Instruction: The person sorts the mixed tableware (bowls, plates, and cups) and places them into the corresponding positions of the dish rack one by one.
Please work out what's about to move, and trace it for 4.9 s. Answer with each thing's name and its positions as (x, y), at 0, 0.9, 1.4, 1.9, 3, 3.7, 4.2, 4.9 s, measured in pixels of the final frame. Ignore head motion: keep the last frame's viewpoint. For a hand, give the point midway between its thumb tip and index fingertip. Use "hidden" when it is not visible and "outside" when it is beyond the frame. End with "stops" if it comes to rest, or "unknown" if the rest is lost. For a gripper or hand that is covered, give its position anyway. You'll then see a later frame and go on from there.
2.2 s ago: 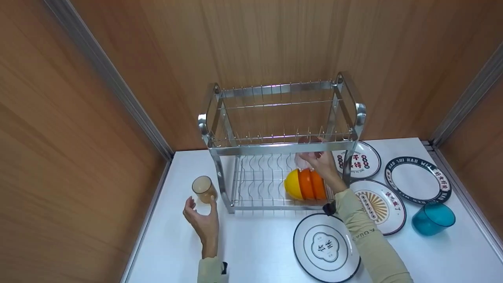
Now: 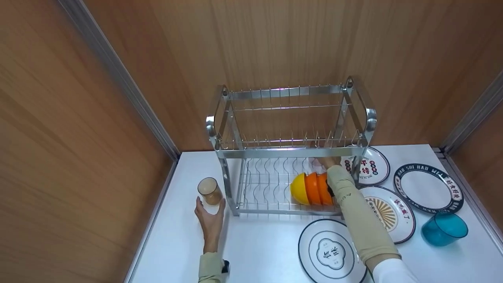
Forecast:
amber transparent cup: (210, 191) (210, 191) (209, 190) (206, 191) (199, 209) (221, 210) (250, 212) (284, 220)
left hand: (207, 199) (205, 195) (204, 189) (203, 188) (197, 204) (221, 206) (251, 209) (283, 217)

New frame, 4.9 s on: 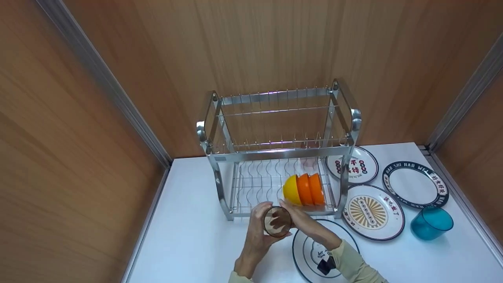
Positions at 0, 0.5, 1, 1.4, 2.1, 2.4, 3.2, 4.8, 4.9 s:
amber transparent cup: (277, 222) (285, 224) (283, 213) (285, 204) (284, 204) (286, 205) (286, 198) (287, 151) (286, 151)
left hand: (276, 218) (285, 225) (282, 222) (269, 211) (243, 193) (225, 189) (223, 183) (223, 189) (223, 189)
right hand: (271, 208) (272, 207) (274, 200) (276, 194) (279, 193) (280, 193) (284, 186) (283, 142) (283, 142)

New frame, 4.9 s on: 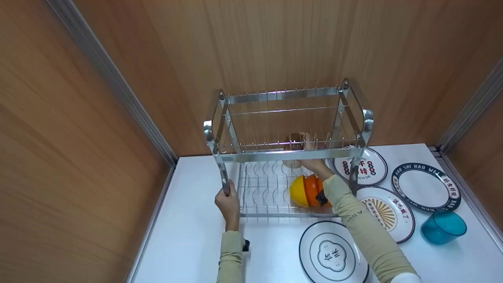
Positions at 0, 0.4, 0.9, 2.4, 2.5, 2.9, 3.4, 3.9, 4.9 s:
right hand: (290, 142) (288, 148) (280, 163) unknown

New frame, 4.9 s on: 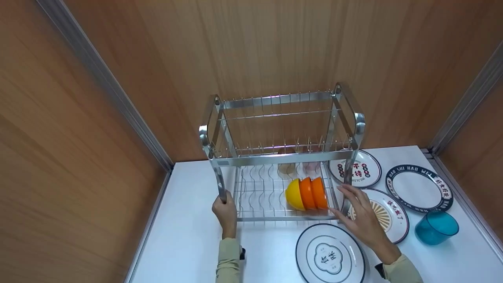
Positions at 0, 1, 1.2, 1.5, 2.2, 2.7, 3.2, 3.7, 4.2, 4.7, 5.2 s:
teal transparent cup: (436, 228) (436, 228) (436, 228) (436, 228) (435, 230) (430, 226) (414, 225) (392, 227) (373, 228) (353, 229) (337, 230)
left hand: (225, 197) (226, 197) (226, 196) (225, 197) (226, 196) (219, 197) (228, 199) (241, 202) (260, 206) (277, 210) (292, 212)
right hand: (331, 200) (401, 205) (411, 209) (421, 213) (426, 220) (423, 216) (410, 215) (394, 214) (374, 215) (355, 217) (339, 217)

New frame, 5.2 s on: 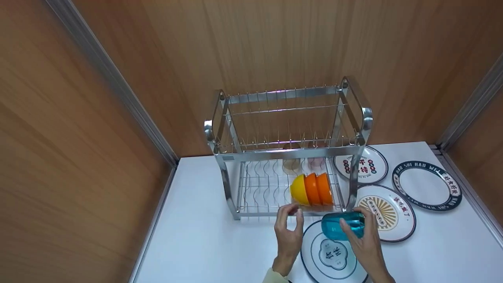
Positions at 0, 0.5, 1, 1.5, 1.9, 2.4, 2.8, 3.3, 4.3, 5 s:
teal transparent cup: (343, 226) (331, 228) (332, 227) (333, 227) (333, 226) (335, 226) (333, 226) (323, 225) (299, 206) (281, 188)
left hand: (297, 208) (316, 211) (322, 214) (323, 214) (322, 215) (323, 216) (323, 215) (323, 211) (303, 199) (282, 181)
right hand: (345, 213) (335, 213) (339, 211) (342, 212) (343, 213) (345, 213) (345, 213) (338, 215) (351, 203) (348, 191)

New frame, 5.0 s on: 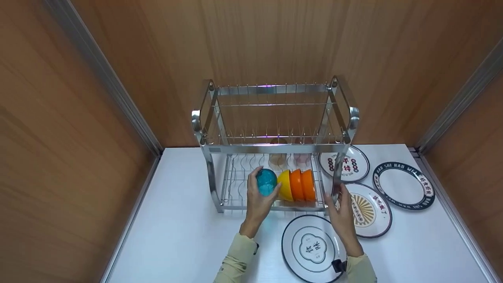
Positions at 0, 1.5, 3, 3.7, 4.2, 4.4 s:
teal transparent cup: (266, 182) (259, 153) stops
left hand: (268, 175) (257, 149) (254, 149) (253, 147) stops

